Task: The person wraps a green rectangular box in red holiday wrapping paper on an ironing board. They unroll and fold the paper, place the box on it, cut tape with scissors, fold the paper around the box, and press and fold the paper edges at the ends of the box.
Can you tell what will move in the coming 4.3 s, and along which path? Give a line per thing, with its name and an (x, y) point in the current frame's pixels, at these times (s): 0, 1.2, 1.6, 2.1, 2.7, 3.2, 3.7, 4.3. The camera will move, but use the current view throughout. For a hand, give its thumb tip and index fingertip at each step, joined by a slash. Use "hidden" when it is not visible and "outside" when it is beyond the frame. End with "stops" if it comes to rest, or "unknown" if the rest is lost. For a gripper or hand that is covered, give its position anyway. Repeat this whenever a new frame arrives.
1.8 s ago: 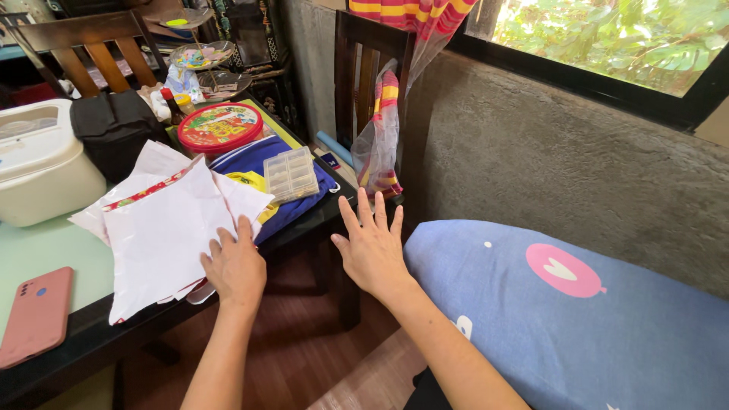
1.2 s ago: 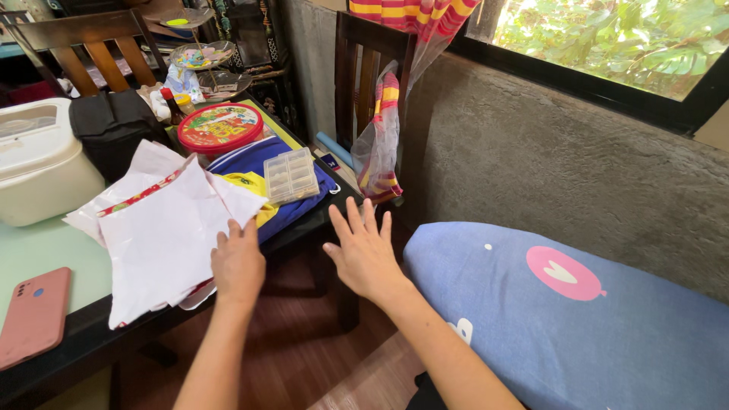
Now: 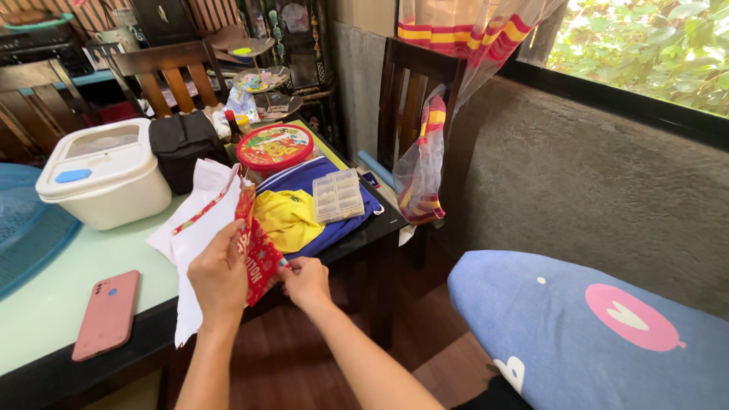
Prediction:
red holiday wrapping paper sheet: (260, 253) (294, 273) (381, 253) (573, 266) outside outside outside outside
red holiday wrapping paper sheet with barcode: hidden (312, 220) (368, 222) (503, 271) (694, 340) (678, 334) (588, 348) (584, 345)
stack of white-backed paper sheets: (207, 239) (236, 246) stops
left hand: (235, 239)/(237, 224) (218, 218)/(258, 200) (345, 213)/(361, 197) (467, 230)/(482, 233) outside/(710, 267) (650, 296)/(642, 254) (511, 286)/(510, 268) (514, 290)/(508, 277)
right hand: (280, 267)/(282, 270) (408, 207)/(406, 201) (388, 251)/(417, 197) (593, 253)/(575, 246) outside/(698, 285) outside outside outside/(718, 391)

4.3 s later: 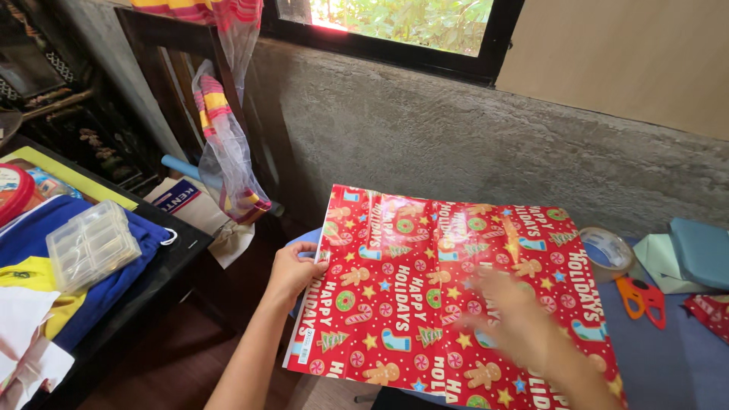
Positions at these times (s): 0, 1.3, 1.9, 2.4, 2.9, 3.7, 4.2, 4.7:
red holiday wrapping paper sheet: (490, 296) (535, 303) (525, 300) (530, 299) stops
red holiday wrapping paper sheet with barcode: (387, 290) (332, 268) (317, 260) (392, 289) (421, 298) (36, 252) outside (103, 271)
left hand: (326, 264)/(321, 252) (275, 209)/(280, 191) (291, 202)/(304, 177) (384, 221)/(393, 195) (379, 272)/(376, 265) outside outside (350, 258)/(347, 233)
right hand: (460, 322)/(472, 284) (427, 315)/(426, 271) (369, 241)/(372, 211) (397, 210)/(382, 212) (437, 238)/(432, 227) (249, 255)/(249, 231) (193, 282)/(190, 260) (356, 254)/(358, 228)

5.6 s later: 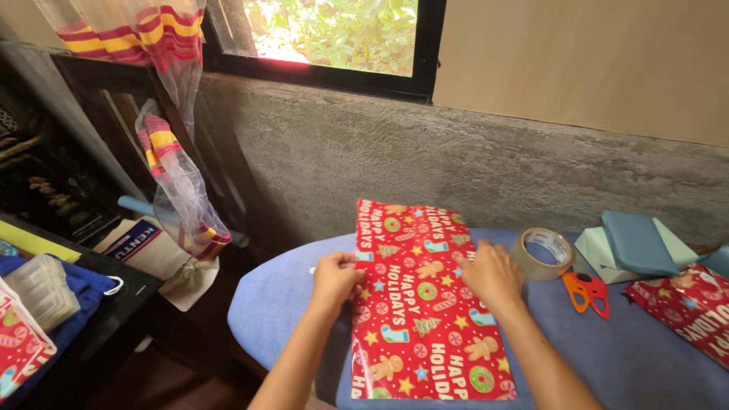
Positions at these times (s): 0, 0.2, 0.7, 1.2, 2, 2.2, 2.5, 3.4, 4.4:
red holiday wrapping paper sheet: (424, 298) (412, 296) (389, 194) (389, 278) (391, 278) (390, 271) (389, 268) (385, 267) (380, 265)
left hand: (362, 272)/(362, 262) (354, 267)/(355, 266) (327, 200)/(330, 196) (329, 296)/(337, 294) (348, 309)/(346, 290) (419, 312)/(412, 288) (419, 306)/(412, 281) (417, 305)/(409, 278) (357, 300)/(343, 270)
right hand: (460, 261)/(482, 252) (445, 253)/(465, 245) (468, 186)/(470, 183) (458, 293)/(452, 293) (450, 299)/(458, 314) (449, 296)/(459, 313) (448, 293)/(458, 311) (449, 294)/(465, 307) (359, 293)/(367, 258)

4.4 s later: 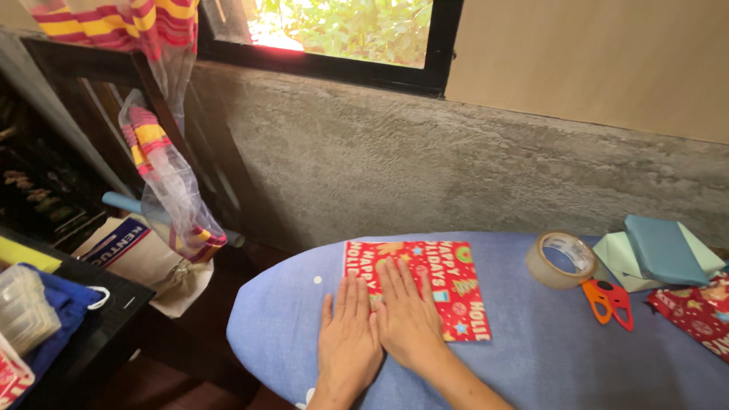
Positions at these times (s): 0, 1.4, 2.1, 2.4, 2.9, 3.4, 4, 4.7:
left hand: (375, 314)/(359, 280) (376, 308)/(362, 275) (444, 316)/(430, 276) (408, 305)/(385, 267) (384, 310)/(364, 280) (358, 305)/(331, 289) (370, 306)/(345, 285) (357, 300)/(345, 298)
right hand: (376, 305)/(385, 266) (380, 300)/(384, 264) (442, 283)/(460, 250) (441, 282)/(460, 249) (383, 290)/(385, 255) (381, 287)/(385, 254) (382, 290)/(392, 253) (444, 267)/(456, 249)

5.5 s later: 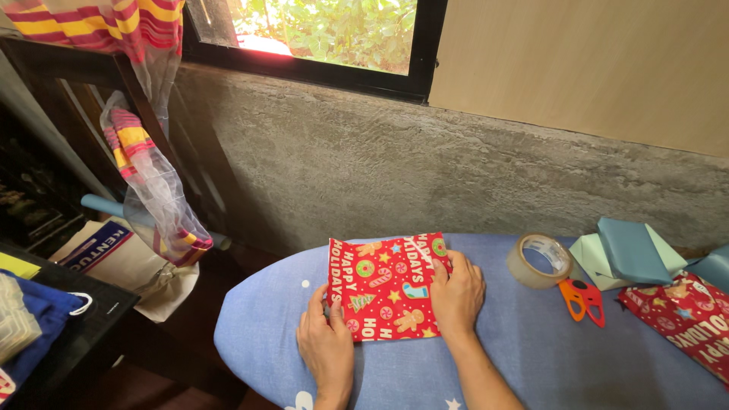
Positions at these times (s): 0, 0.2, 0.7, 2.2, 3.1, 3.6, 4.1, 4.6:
red holiday wrapping paper sheet: (387, 287) (390, 291) (401, 293) (412, 289) (386, 319) (382, 316) (366, 282) (369, 286)
left hand: (336, 303)/(324, 289) (337, 304)/(326, 289) (342, 307)/(330, 289) (356, 305)/(331, 286) (340, 346)/(337, 326) (329, 343)/(326, 332) (329, 331)/(315, 344) (327, 328)/(309, 348)
right hand: (436, 262)/(444, 255) (453, 257)/(464, 246) (512, 272)/(522, 256) (461, 272)/(462, 269) (435, 323)/(435, 307) (433, 322)/(429, 302) (424, 301)/(443, 303) (422, 303)/(449, 308)

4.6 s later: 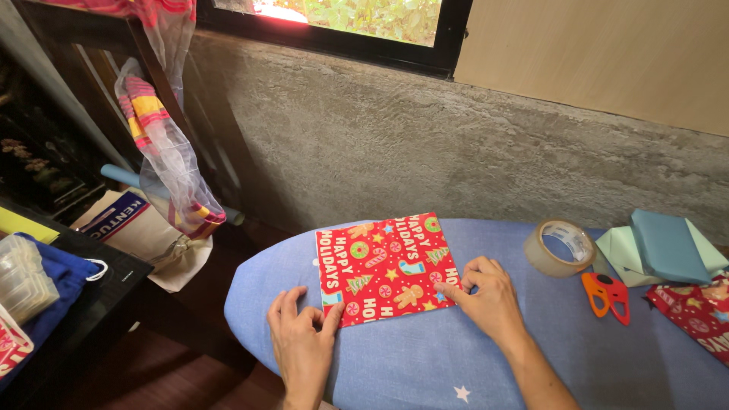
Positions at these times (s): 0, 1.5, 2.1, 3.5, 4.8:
red holiday wrapping paper sheet: (387, 269) (412, 312) (400, 304) stops
left hand: (341, 308)/(322, 327) (335, 330)/(361, 317) outside outside outside
right hand: (440, 288)/(468, 295) (475, 278)/(463, 277) (683, 283)/(699, 262) outside outside

